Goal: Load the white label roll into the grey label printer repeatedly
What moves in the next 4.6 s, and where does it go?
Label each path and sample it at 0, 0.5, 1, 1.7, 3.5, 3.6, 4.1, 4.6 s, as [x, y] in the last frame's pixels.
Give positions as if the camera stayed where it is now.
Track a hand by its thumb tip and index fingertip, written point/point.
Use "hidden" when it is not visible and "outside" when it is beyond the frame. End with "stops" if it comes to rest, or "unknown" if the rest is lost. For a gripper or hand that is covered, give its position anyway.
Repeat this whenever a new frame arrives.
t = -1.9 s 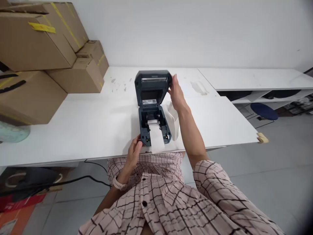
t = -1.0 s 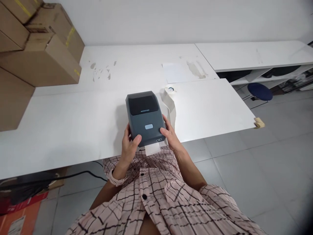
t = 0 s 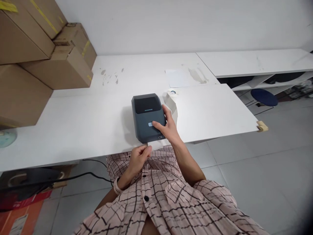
grey label printer: [149, 118] [149, 118] [148, 108] hidden [147, 105] [145, 97] [145, 102] [147, 103]
thin narrow white label roll: [156, 145] [155, 145] [155, 145] [147, 120] [185, 114] stops
thick wide white label roll: [172, 97] [172, 97] [172, 97] [172, 97] [150, 101] [145, 108] [146, 114] [147, 116]
left hand: [150, 147]/[147, 158] [135, 135]/[132, 122] [140, 114]/[133, 103] unknown
right hand: [153, 122]/[163, 104] [167, 122]/[168, 109] [158, 84]/[170, 65] [143, 119]/[143, 119] [151, 111]/[145, 99] [147, 117]/[142, 104] [145, 125]/[141, 117] [148, 137]/[145, 129]

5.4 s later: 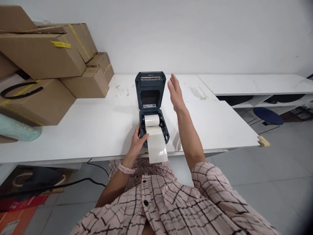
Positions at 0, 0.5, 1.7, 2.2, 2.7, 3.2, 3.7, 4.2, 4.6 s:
grey label printer: [152, 111] [154, 119] [154, 124] [153, 124] [154, 124] [154, 113] [153, 111] stops
thick wide white label roll: [152, 121] [152, 121] [159, 153] [159, 154] [152, 120] stops
left hand: [149, 132]/[141, 122] [142, 136]/[134, 127] [150, 148]/[148, 153] [151, 149]/[144, 158] [143, 140]/[139, 129] [147, 124]/[141, 113] [147, 126]/[141, 113] [146, 127]/[140, 112] [144, 127]/[138, 112]
right hand: [168, 83]/[167, 75] [167, 114]/[163, 109] [164, 130]/[164, 123] [158, 128]/[166, 115] [161, 127]/[166, 116] [172, 98]/[169, 88] [157, 98]/[161, 87] [150, 127]/[146, 115] [150, 127]/[144, 114]

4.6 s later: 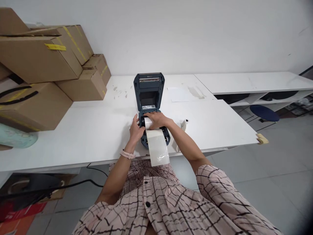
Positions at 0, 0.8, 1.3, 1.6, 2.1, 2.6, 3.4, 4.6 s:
grey label printer: [151, 111] [151, 115] [151, 113] [151, 112] [151, 112] [152, 113] [151, 112] [154, 125]
thin narrow white label roll: [185, 124] [185, 124] [185, 120] [159, 119] [153, 128] [153, 127] [152, 127] [159, 151]
thick wide white label roll: [151, 122] [176, 112] stops
left hand: [144, 128]/[137, 114] [143, 128]/[139, 116] [143, 128]/[140, 117] [143, 128]/[140, 117] [144, 128]/[140, 117] [145, 128]/[140, 117] [149, 132]/[140, 124] [147, 135]/[140, 126]
right hand: [150, 129]/[144, 116] [177, 116]/[175, 103] [185, 124]/[181, 119] [160, 124]/[153, 116] [158, 133]/[148, 133] [160, 151]/[151, 141] [161, 151]/[151, 143] [164, 134]/[167, 124]

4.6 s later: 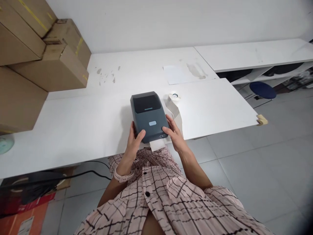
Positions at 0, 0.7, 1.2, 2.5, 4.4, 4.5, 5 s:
grey label printer: [149, 117] [149, 117] [149, 118] [145, 100] [147, 102] [147, 104] [144, 102]
thin narrow white label roll: [157, 145] [158, 143] [158, 144] [149, 118] [186, 112] stops
thick wide white label roll: [174, 101] [174, 101] [174, 101] [174, 101] [162, 90] [150, 102] [146, 114]
left hand: [143, 129]/[134, 118] [156, 145]/[153, 156] [155, 147]/[153, 156] [139, 119]/[134, 103] stops
right hand: [162, 126]/[165, 113] [163, 127]/[164, 115] [154, 122]/[160, 100] [145, 112]/[143, 111] [161, 99]/[156, 83] [150, 113]/[144, 97] [148, 115]/[142, 106]

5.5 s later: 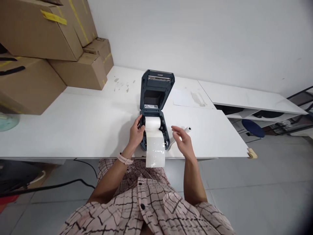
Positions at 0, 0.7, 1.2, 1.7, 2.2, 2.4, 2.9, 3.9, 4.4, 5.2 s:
grey label printer: [155, 113] [156, 114] [155, 127] [155, 128] [155, 128] [156, 128] [155, 126] [159, 122] [154, 113] [153, 113]
thick wide white label roll: [153, 123] [153, 123] [157, 157] [157, 157] [158, 160] [158, 160] [154, 123] [154, 123] [154, 123] [168, 117]
left hand: [144, 125]/[141, 114] [166, 170]/[166, 153] [148, 136]/[136, 122] [150, 139]/[143, 126] [156, 158]/[152, 163] [156, 159]/[147, 169] [149, 149]/[141, 132] [143, 126]/[140, 113] stops
right hand: [175, 135]/[172, 131] [177, 76]/[169, 72] [166, 134]/[171, 123] [165, 136]/[167, 128] [165, 135]/[166, 128] [165, 137]/[169, 127] [158, 139]/[159, 129] [176, 121]/[187, 103] [160, 96]/[160, 85] [168, 127]/[166, 100]

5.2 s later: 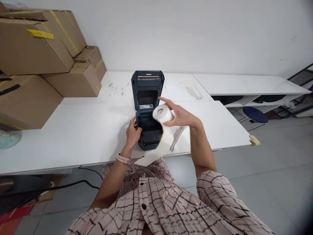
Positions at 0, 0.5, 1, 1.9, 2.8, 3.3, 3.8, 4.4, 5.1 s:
grey label printer: [149, 112] [149, 113] [149, 113] [150, 112] [151, 117] [151, 127] stops
thin narrow white label roll: [181, 131] [181, 131] [190, 122] [148, 129] [156, 154] stops
thick wide white label roll: [162, 114] [176, 114] stops
left hand: [141, 129]/[136, 116] [140, 129]/[136, 116] [140, 129]/[136, 117] [143, 127]/[136, 118] [149, 148]/[138, 135] [150, 136]/[140, 125] [144, 147]/[141, 154] [155, 153]/[144, 163] [134, 137]/[137, 129]
right hand: [163, 125]/[158, 98] [177, 116]/[179, 104] [189, 125]/[181, 117] [151, 148]/[145, 142] [167, 85]/[160, 77] [164, 132]/[164, 124] [164, 131]/[164, 124] [156, 129]/[164, 112] [171, 130]/[169, 120]

